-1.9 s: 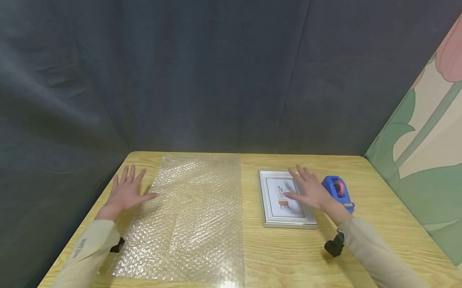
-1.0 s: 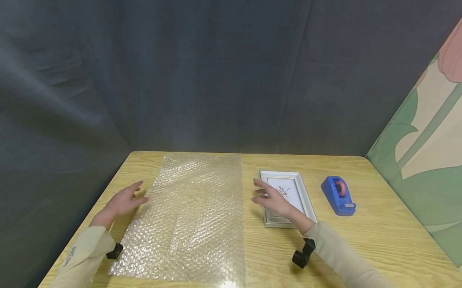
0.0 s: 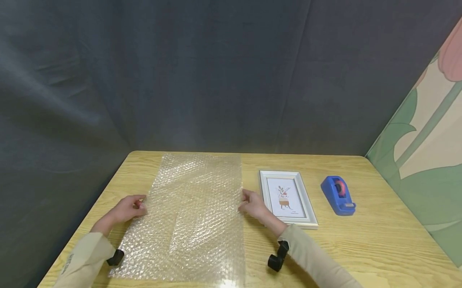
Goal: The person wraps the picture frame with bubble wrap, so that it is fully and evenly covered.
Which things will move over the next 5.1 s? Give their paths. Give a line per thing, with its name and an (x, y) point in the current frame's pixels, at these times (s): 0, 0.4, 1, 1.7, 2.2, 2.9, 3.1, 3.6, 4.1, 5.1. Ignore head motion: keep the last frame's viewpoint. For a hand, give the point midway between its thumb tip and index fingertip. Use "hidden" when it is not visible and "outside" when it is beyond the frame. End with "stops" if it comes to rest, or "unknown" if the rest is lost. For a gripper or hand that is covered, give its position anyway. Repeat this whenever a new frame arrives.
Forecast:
left hand: (151, 204) (152, 202) (147, 206) (145, 215) (143, 220) (140, 223) (140, 223) (139, 225) (140, 213) (253, 176)
right hand: (247, 200) (245, 203) (247, 188) (247, 183) (248, 180) (246, 177) (246, 178) (247, 179) (253, 170) (284, 159)

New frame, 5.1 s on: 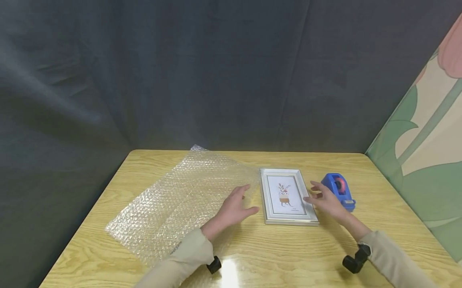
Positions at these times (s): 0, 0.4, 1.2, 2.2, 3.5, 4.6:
white picture frame: (287, 195) (287, 195) (287, 196) (291, 198) (294, 193) (254, 189)
left hand: (259, 196) (272, 199) (274, 205) (277, 207) (278, 201) (237, 198)
right hand: (312, 190) (312, 193) (311, 197) (317, 197) (322, 193) (281, 187)

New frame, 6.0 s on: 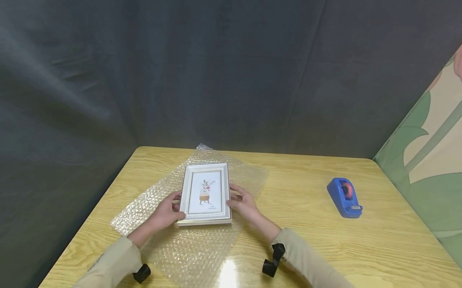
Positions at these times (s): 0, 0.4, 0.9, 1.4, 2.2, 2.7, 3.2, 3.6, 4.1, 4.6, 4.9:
right hand: (233, 194) (229, 196) (228, 200) (227, 203) (226, 205) (225, 204) (227, 203) (227, 206) (227, 204) (223, 247) (221, 256)

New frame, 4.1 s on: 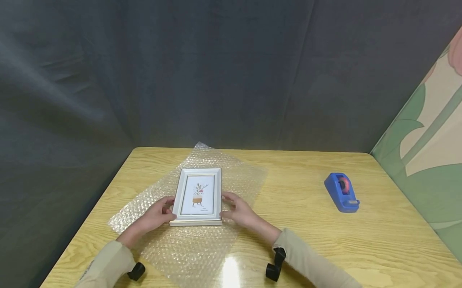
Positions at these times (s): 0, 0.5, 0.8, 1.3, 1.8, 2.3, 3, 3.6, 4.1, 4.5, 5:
left hand: (181, 206) (180, 202) (181, 201) (182, 201) (181, 202) (180, 202) (175, 184) (185, 195) (189, 200) stops
right hand: (224, 204) (220, 247) (218, 256) (216, 249) (213, 236) (213, 217) (220, 199) (222, 201) (223, 199) stops

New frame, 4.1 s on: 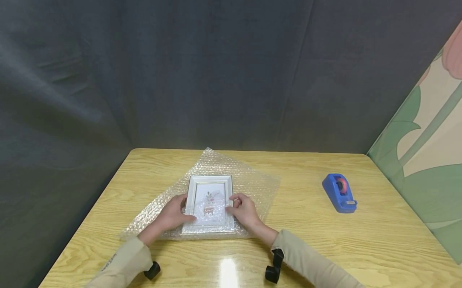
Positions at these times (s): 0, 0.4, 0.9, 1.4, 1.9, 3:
right hand: (233, 205) (234, 205) (235, 206) (238, 193) (247, 166) (239, 159)

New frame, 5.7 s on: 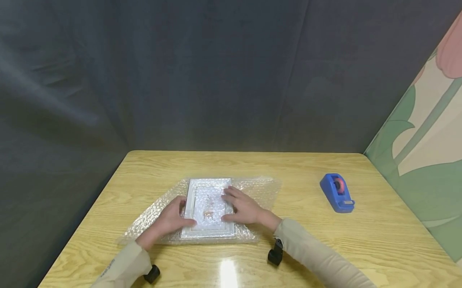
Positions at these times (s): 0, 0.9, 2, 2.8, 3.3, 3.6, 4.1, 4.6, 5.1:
left hand: (197, 211) (208, 209) stops
right hand: (226, 207) (227, 207) (286, 180) (279, 189) (273, 186) (261, 177) (233, 179) (222, 188) (221, 197)

